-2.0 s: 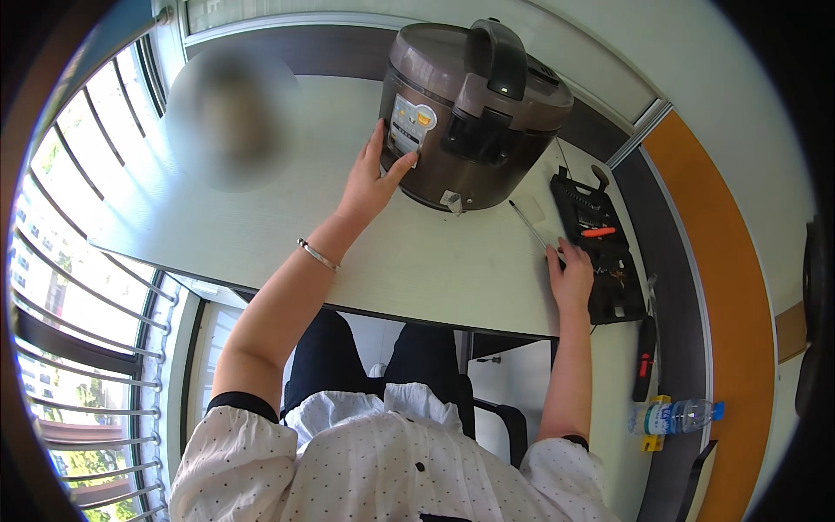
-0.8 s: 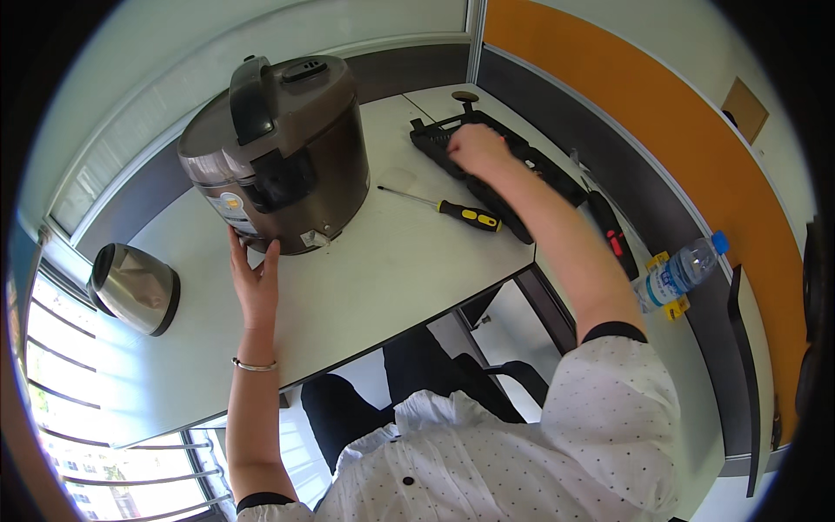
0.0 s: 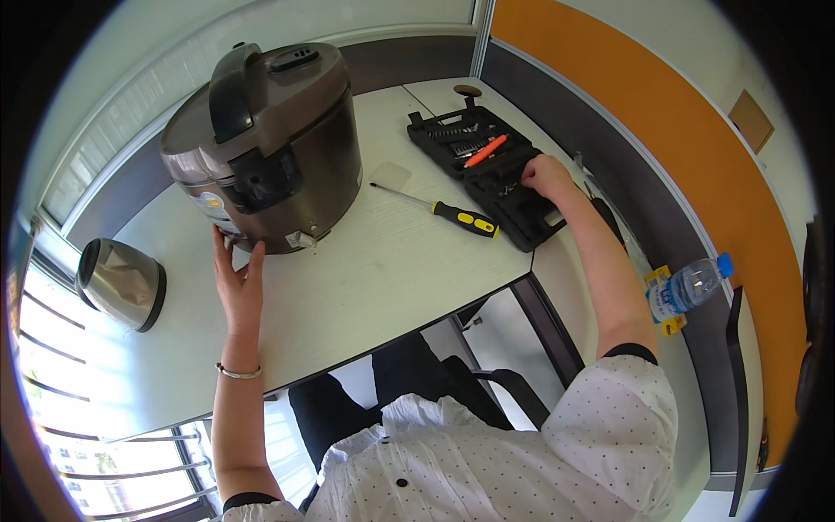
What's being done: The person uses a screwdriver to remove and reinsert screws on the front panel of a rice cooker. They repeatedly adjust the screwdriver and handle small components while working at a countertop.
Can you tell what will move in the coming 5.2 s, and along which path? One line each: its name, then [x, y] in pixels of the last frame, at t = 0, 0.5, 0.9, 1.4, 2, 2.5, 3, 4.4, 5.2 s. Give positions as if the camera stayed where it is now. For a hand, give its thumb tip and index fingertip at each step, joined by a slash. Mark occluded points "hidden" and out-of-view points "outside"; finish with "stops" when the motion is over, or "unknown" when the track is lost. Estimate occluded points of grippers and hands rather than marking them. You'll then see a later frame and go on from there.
small metal screw: hidden hidden hidden hidden hidden [502, 180] [384, 201] [266, 180] [271, 179]
left hand: [259, 248]/[217, 225] [257, 248]/[216, 225] [257, 250]/[215, 226] [254, 251]/[215, 228] [255, 251]/[214, 228] [259, 248]/[216, 226] [244, 258]/[229, 247] [253, 190]/[253, 185] [261, 179]/[250, 189]
right hand: [527, 184]/[525, 179] [513, 187]/[509, 180] [514, 183]/[512, 177] [511, 193]/[506, 187] [509, 191]/[507, 187] [506, 182]/[506, 179] [397, 208]/[394, 201] [279, 187]/[281, 181] [282, 191]/[281, 183]

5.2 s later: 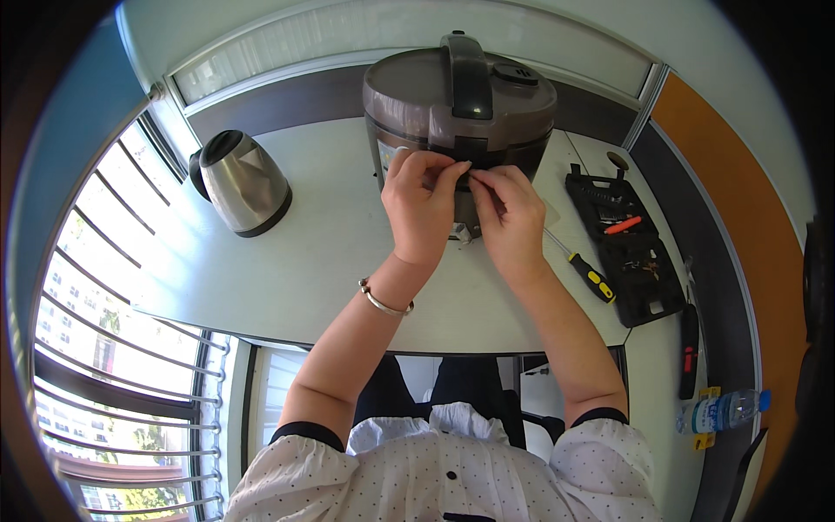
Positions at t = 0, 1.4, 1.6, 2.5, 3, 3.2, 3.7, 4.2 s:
left hand: [460, 164]/[447, 167] [457, 158]/[420, 108] [459, 160]/[430, 113] [361, 103]/[375, 104] [363, 106]/[376, 107] [366, 112]/[377, 110] [373, 131]/[376, 123] [364, 214]/[377, 210]
right hand: [475, 184]/[478, 177] [479, 162]/[496, 138] [479, 161]/[486, 132] [473, 160]/[522, 107] [472, 161]/[517, 110] [485, 163]/[529, 111] [509, 170]/[546, 120] [487, 229]/[499, 200]

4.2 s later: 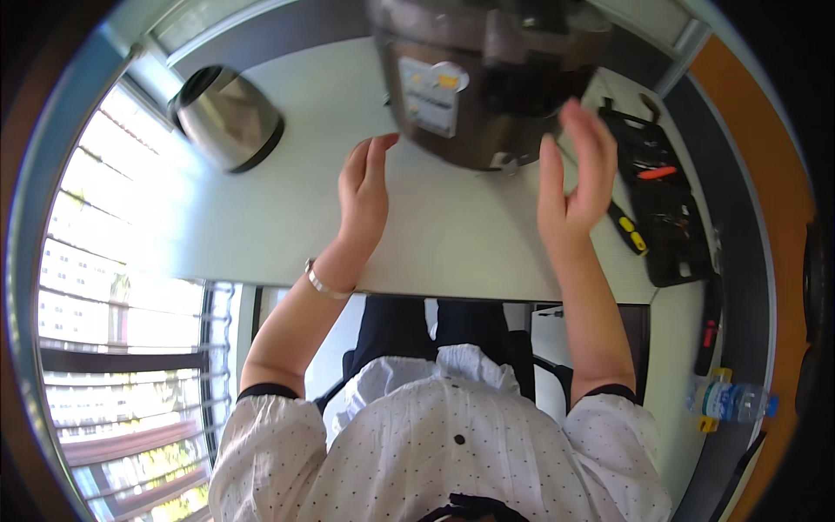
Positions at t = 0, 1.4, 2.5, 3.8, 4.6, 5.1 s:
small metal screw: hidden hidden [525, 177] [522, 81] stops
left hand: [369, 135]/[386, 130] [399, 297]/[401, 277] [509, 187]/[520, 180] [514, 87]/[509, 84] stops
right hand: [522, 156]/[539, 123] [423, 359]/[424, 355] [525, 216]/[523, 187] [515, 165]/[534, 117] [512, 154]/[536, 106] [510, 145]/[534, 97]

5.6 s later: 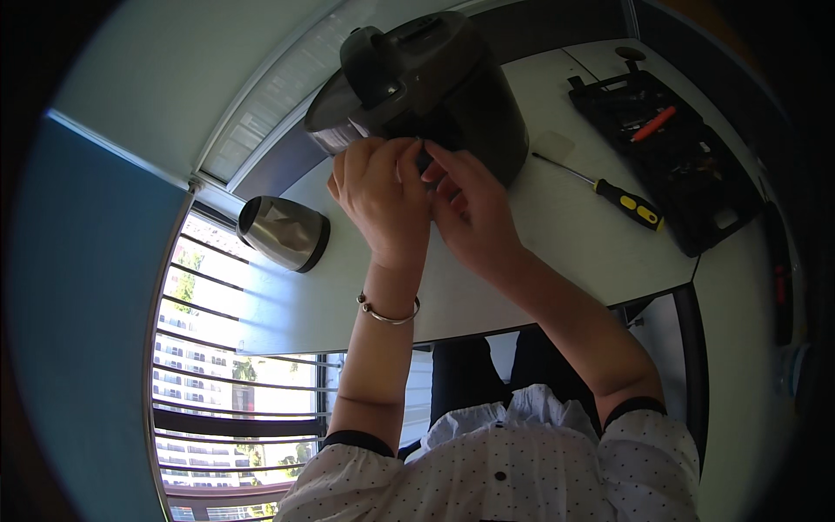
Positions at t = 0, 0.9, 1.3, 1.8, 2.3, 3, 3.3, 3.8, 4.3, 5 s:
black and yellow screwdriver: [603, 188] [603, 188] [603, 188] [603, 188] [603, 188] [603, 188] [603, 188] [603, 188] [597, 191] [613, 216]
left hand: [411, 148]/[410, 148] [408, 147]/[399, 145] [406, 148]/[405, 142] [406, 152]/[405, 143] [405, 145]/[380, 130] [413, 145]/[388, 112] [412, 147]/[393, 116] [406, 145]/[392, 114] [410, 145]/[399, 113] [414, 139]/[404, 108]
right hand: [435, 196]/[429, 149] [429, 200]/[421, 148] [429, 200]/[419, 148] [429, 205]/[418, 147] [425, 208]/[416, 147] [434, 206]/[424, 150] [430, 206]/[421, 150] [433, 208]/[417, 149] [577, 196]/[578, 168] [615, 234]/[617, 208]

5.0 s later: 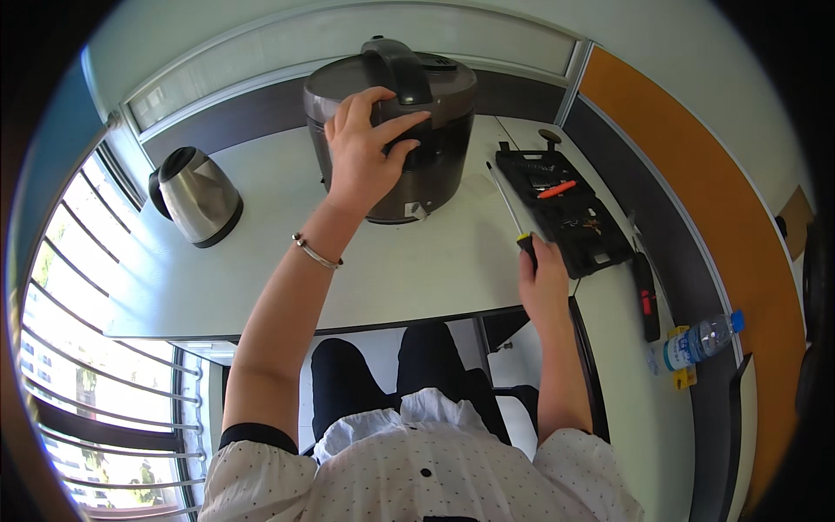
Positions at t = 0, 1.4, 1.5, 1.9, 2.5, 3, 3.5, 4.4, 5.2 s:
black and yellow screwdriver: [524, 243] [470, 246] [468, 246] [451, 252] [448, 248] [450, 245] [467, 238] stops
left hand: [410, 142]/[424, 117] [409, 144]/[425, 118] [408, 143]/[424, 119] [404, 145]/[423, 121] [410, 194]/[428, 205] [444, 205]/[460, 213] [454, 202]/[472, 214] [460, 198]/[472, 209] [458, 198]/[466, 206]
right hand: [523, 255]/[527, 239] [470, 262]/[475, 238] [470, 262]/[476, 237] [465, 259]/[443, 252] [472, 255]/[436, 241] [474, 264]/[450, 249] [504, 293]/[482, 250] [510, 273]/[475, 253] [492, 274]/[469, 250]

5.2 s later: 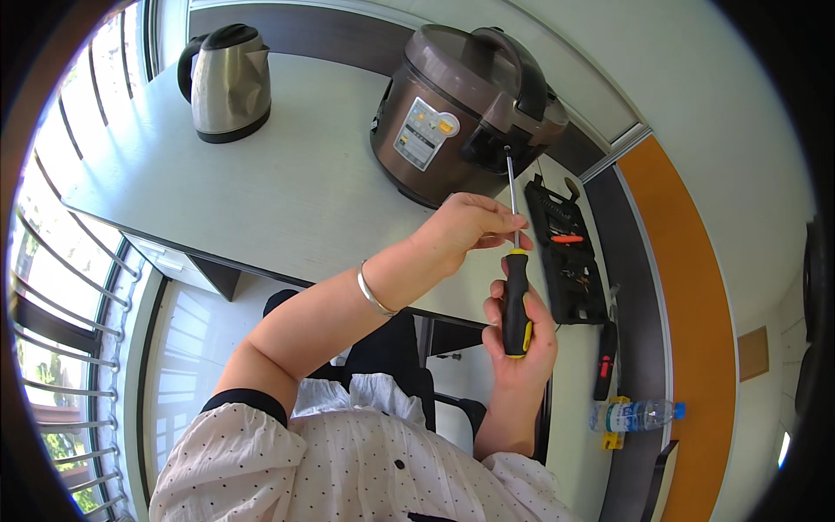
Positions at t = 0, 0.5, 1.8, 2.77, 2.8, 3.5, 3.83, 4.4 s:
left hand: [519, 216]/[519, 226] [522, 216]/[522, 225] [512, 208]/[514, 218] [499, 151]/[488, 175] [498, 151]/[488, 175] [512, 204]/[522, 218] stops
right hand: [525, 298]/[507, 266] [531, 292]/[499, 261] [506, 292]/[505, 261] unknown

